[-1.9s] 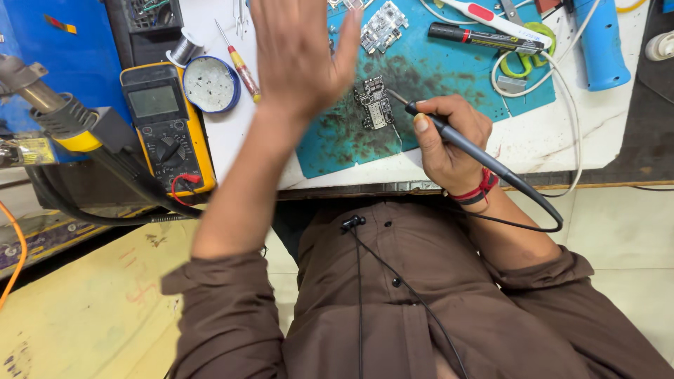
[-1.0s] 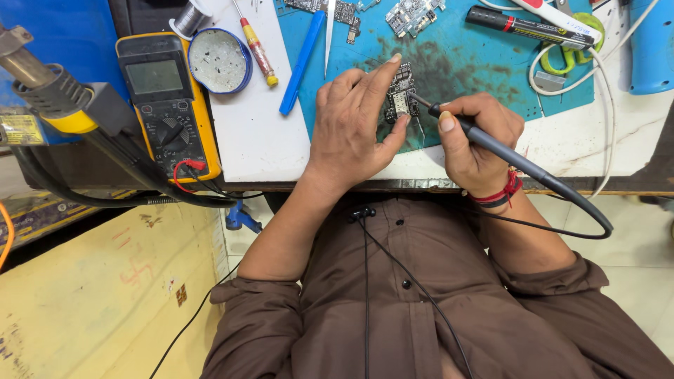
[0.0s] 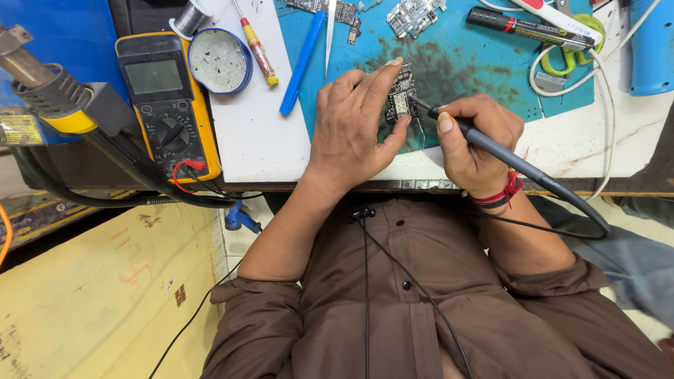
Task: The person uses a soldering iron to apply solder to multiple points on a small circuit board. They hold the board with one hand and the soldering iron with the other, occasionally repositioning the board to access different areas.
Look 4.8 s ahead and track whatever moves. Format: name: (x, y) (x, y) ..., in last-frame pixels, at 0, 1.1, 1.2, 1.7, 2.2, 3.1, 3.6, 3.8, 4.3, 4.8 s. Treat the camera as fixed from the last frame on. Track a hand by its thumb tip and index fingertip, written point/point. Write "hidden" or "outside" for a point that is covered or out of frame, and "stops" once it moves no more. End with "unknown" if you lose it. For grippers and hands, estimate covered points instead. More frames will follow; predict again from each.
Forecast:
left hand: (404, 119)/(394, 60) (403, 119)/(393, 61) (403, 120)/(393, 62) (403, 120)/(395, 61) (403, 120)/(395, 61) (414, 121)/(396, 60) (398, 114)/(401, 69) stops
right hand: (442, 112)/(448, 113) (440, 112)/(447, 112) (441, 112)/(448, 113) (440, 112)/(447, 112) (439, 113)/(444, 110) (458, 109)/(461, 105) (451, 117)/(456, 118) (448, 117)/(454, 119) stops

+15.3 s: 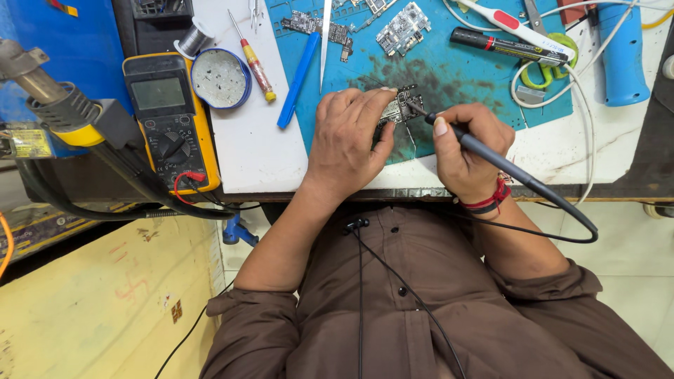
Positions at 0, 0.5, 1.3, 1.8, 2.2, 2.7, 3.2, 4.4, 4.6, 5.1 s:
grey-handled soldering iron: (487, 154) (489, 153) (487, 154) (485, 153) (484, 153) (479, 153) (476, 153) (434, 151) (458, 136) (494, 163)
left hand: (390, 126)/(392, 90) (390, 127)/(392, 91) (391, 127)/(393, 91) (391, 127)/(393, 91) (390, 127)/(392, 91) (390, 128)/(392, 90) (389, 127)/(391, 91) (401, 136)/(380, 86) (412, 135)/(384, 83) (400, 136)/(391, 88)
right hand: (440, 118)/(445, 118) (442, 117)/(446, 117) (441, 117)/(447, 116) (438, 117)/(444, 116) (438, 117)/(442, 115) (435, 117)/(441, 115) (433, 118)/(439, 116) (409, 122)/(419, 94) (434, 112)/(464, 83) (450, 128)/(452, 128)

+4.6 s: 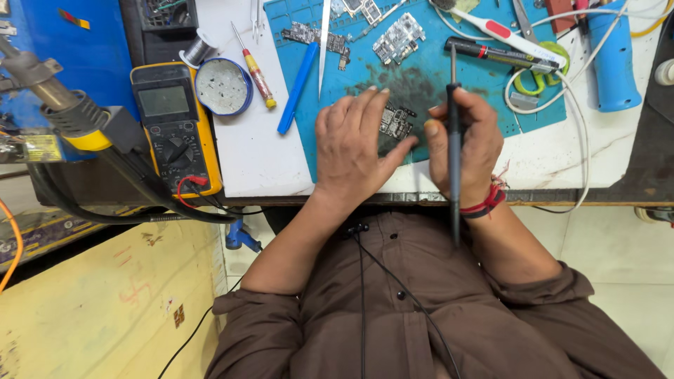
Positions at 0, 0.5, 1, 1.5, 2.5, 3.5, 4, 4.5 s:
grey-handled soldering iron: (455, 142) (491, 168) (498, 169) stops
left hand: (410, 141)/(382, 91) (399, 142)/(389, 95) stops
right hand: (431, 119)/(460, 90) (448, 134)/(449, 134) (451, 131)/(455, 136) (450, 129)/(454, 134) (446, 127)/(450, 131) stops

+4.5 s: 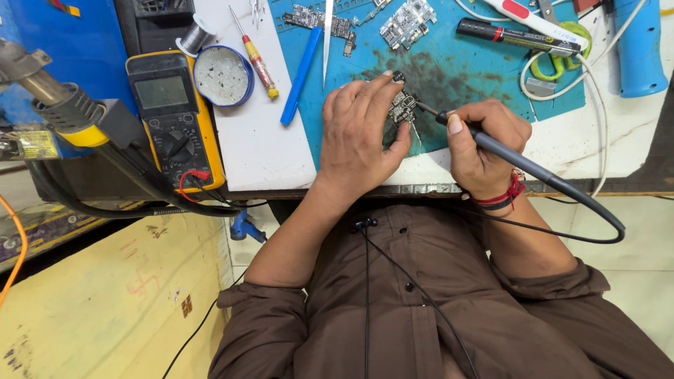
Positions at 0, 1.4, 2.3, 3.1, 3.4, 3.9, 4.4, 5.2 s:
grey-handled soldering iron: (508, 155) (499, 154) (497, 156) stops
right hand: (453, 115)/(458, 118) (448, 115)/(452, 117) (445, 120)/(449, 120) (441, 120)/(444, 119) (443, 120)/(445, 119) (441, 120)/(443, 119) (444, 117)/(445, 118) (447, 115)/(449, 114)

